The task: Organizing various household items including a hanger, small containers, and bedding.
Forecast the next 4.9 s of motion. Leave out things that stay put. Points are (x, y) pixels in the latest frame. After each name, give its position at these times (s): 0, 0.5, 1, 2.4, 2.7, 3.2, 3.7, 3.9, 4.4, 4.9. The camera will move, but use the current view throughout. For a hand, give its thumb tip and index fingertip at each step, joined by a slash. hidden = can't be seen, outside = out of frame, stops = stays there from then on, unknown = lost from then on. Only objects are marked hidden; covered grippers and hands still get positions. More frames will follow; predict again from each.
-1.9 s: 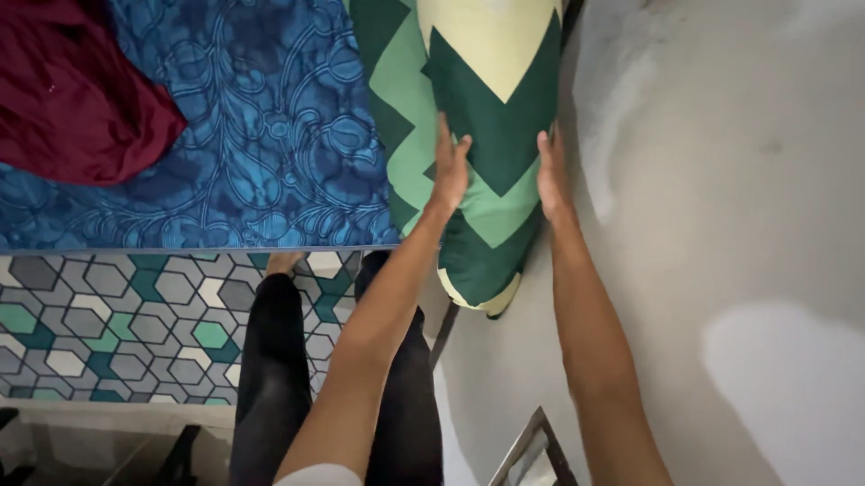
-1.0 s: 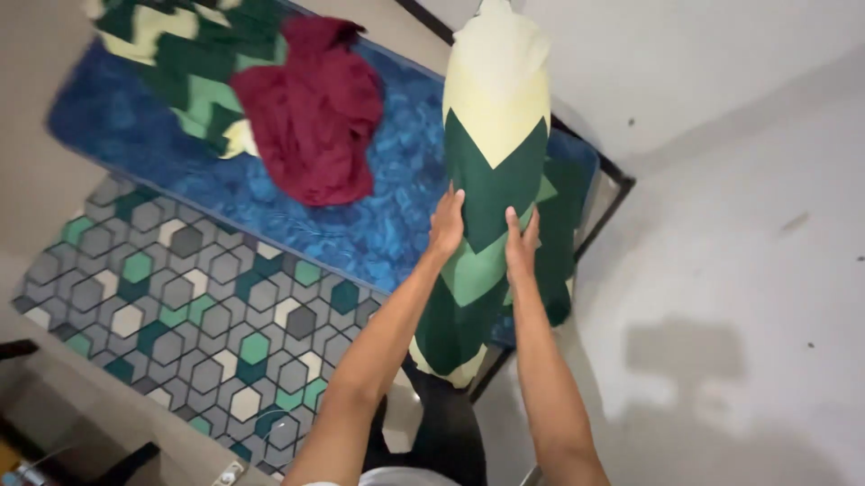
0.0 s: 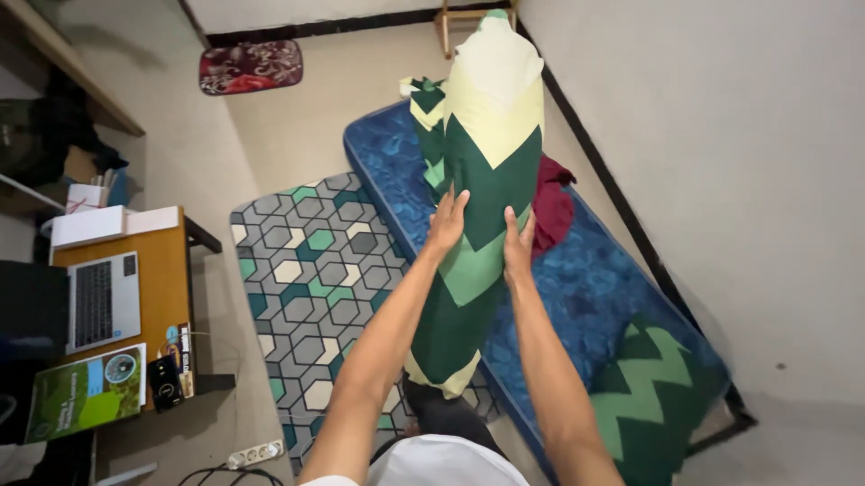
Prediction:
green and cream bolster: (484, 203) (441, 145) (408, 101) (517, 188) (472, 250) (334, 330) (305, 368) (317, 385) (323, 386) (332, 387)
left hand: (466, 192)/(458, 176) (422, 116)/(415, 111) (375, 62)/(377, 62) (505, 100)/(519, 109) (471, 152)/(487, 167) (336, 233)/(348, 256) (295, 282)/(307, 303) (307, 310)/(315, 329) (325, 337)/(328, 351) (346, 349)/(354, 363)
right hand: (509, 209)/(522, 196) (462, 120)/(473, 114) (415, 57)/(427, 55) (502, 109)/(518, 129) (445, 160)/(456, 187) (278, 233)/(274, 263) (241, 295)/(232, 326) (256, 323)/(251, 352) (287, 360)/(278, 379) (304, 369)/(301, 388)

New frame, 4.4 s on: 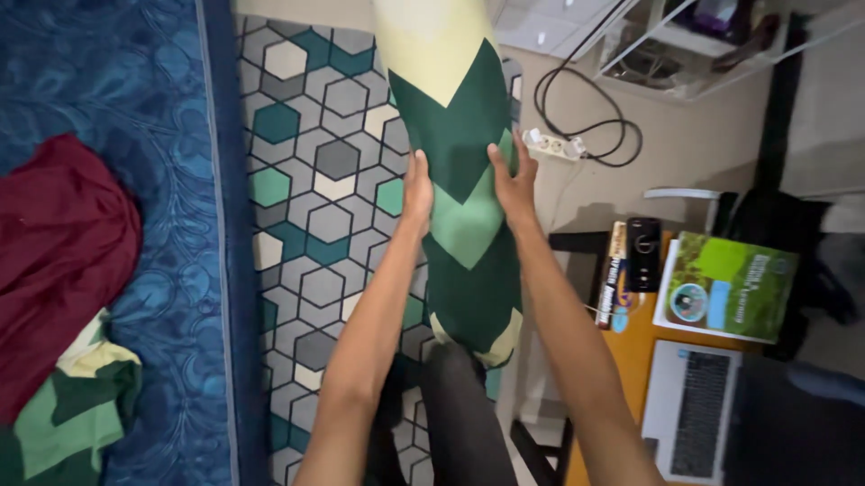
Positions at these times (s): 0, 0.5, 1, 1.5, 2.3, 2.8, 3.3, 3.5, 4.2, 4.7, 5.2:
green and cream bolster: (457, 162) (442, 214) stops
left hand: (420, 150)/(426, 138) (397, 128)/(396, 112) (227, 109)/(264, 80) unknown
right hand: (492, 150)/(515, 132) (472, 134)/(487, 114) (439, 59)/(438, 30) unknown

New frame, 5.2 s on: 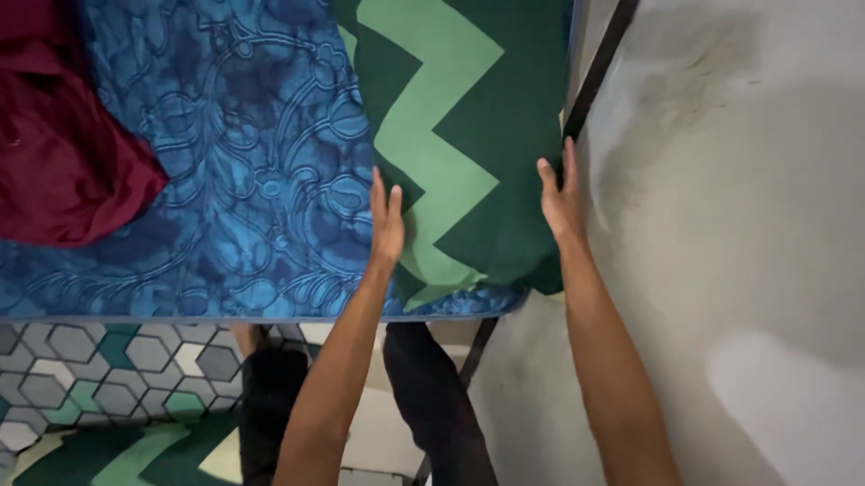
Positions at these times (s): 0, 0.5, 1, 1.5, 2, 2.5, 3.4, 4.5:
green zigzag pillow: (459, 128) (462, 161) (421, 265) (237, 314) outside outside outside outside
left hand: (396, 188)/(378, 167) (387, 209)/(362, 198) (269, 335)/(270, 304) outside outside unknown
right hand: (543, 160)/(570, 137) (531, 190)/(553, 191) (461, 312)/(486, 288) outside unknown

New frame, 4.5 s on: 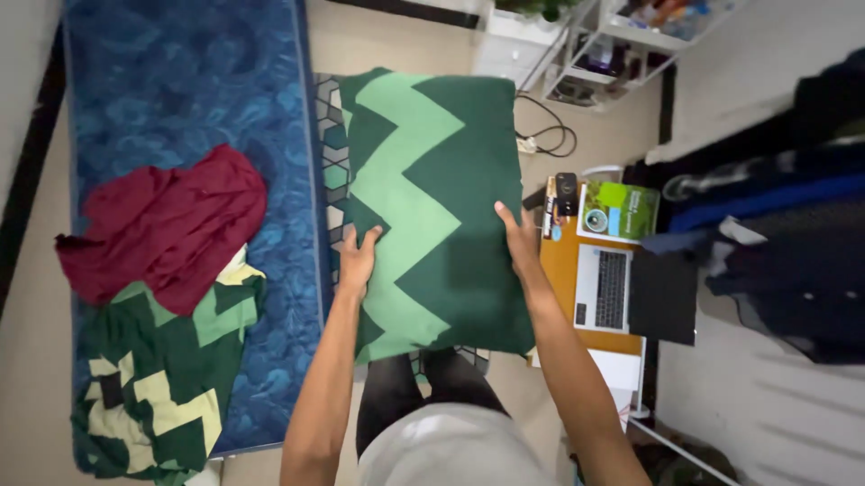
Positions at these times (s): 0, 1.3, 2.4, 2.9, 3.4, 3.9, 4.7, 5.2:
green zigzag pillow: (435, 216) (453, 206) (441, 189) (430, 196) (443, 164) stops
maroon cloth: (169, 227) (169, 227) (169, 227) (169, 227) (169, 227) (194, 228) (214, 222) (241, 199)
left hand: (378, 229)/(375, 221) (417, 219)/(414, 216) (402, 222)/(391, 207) (319, 227)/(304, 217) (223, 251)/(190, 261) (208, 228)/(172, 242) (253, 231)/(257, 232) (273, 207)/(276, 208)
right hand: (500, 202)/(501, 195) (492, 202)/(494, 197) (438, 225)/(451, 205) (400, 226)/(406, 207) (298, 193)/(303, 182) (235, 192)/(250, 178) (260, 215)/(257, 215) (283, 191)/(278, 182)

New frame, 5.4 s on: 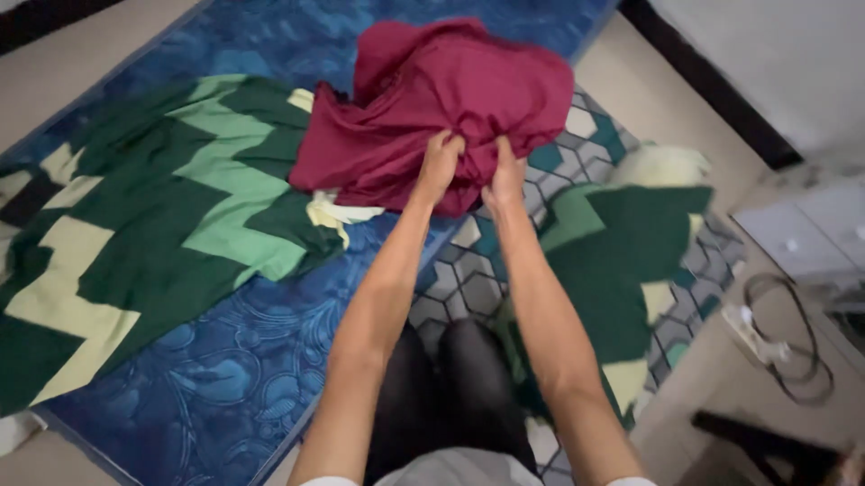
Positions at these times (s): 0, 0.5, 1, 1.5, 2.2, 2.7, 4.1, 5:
maroon cloth: (435, 115) (703, 182) (613, 222) (627, 215) stops
green zigzag bedsheet: (149, 229) (149, 229) (149, 229) (149, 229) (149, 229) (156, 258) outside hidden
left hand: (460, 143)/(461, 149) (722, 227)/(715, 235) (617, 294)/(619, 274) (628, 270)/(622, 243) (204, 378)/(179, 365) (223, 345)/(205, 330) (189, 411)/(181, 366) unknown
right hand: (500, 137)/(510, 118) (785, 244)/(797, 226) (651, 291)/(666, 294) (702, 252)/(759, 258) (335, 272)/(346, 236) (324, 231)/(334, 237) (283, 316)/(242, 298) unknown

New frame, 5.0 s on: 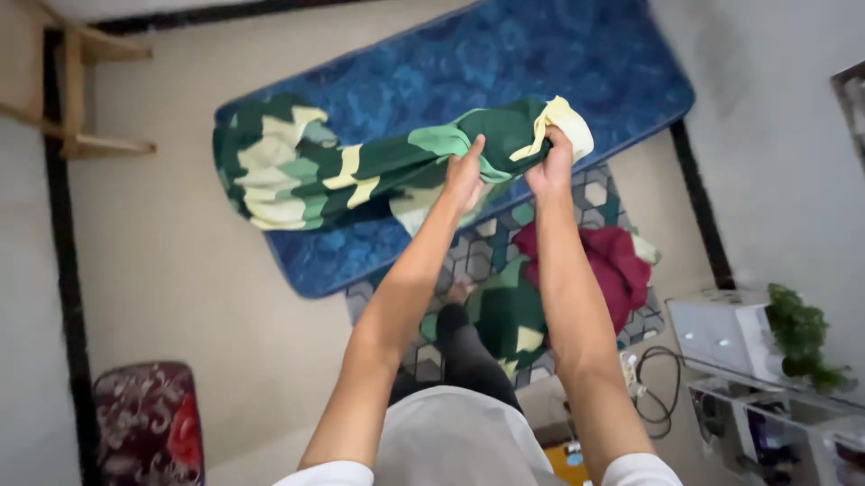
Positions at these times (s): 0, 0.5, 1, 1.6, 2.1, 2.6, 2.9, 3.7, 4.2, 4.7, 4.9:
green zigzag bedsheet: (385, 169) (460, 92) (491, 12) outside outside (515, 42) (504, 39) (475, 100) stops
left hand: (481, 137)/(479, 128) (557, 24)/(557, 26) outside outside (589, 33)/(588, 34) (586, 80)/(586, 81) (551, 70)/(547, 76) (322, 137)/(316, 123) (200, 145)/(215, 127) (93, 80)/(131, 72) (101, 60)/(140, 58)
right hand: (544, 124)/(537, 109) (627, 15)/outside outside outside outside (705, 66)/(705, 67) (648, 55)/(642, 59) (428, 46)/(411, 40) (316, 77)/(312, 68) (247, 62)/(259, 55) (236, 61)/(255, 54)

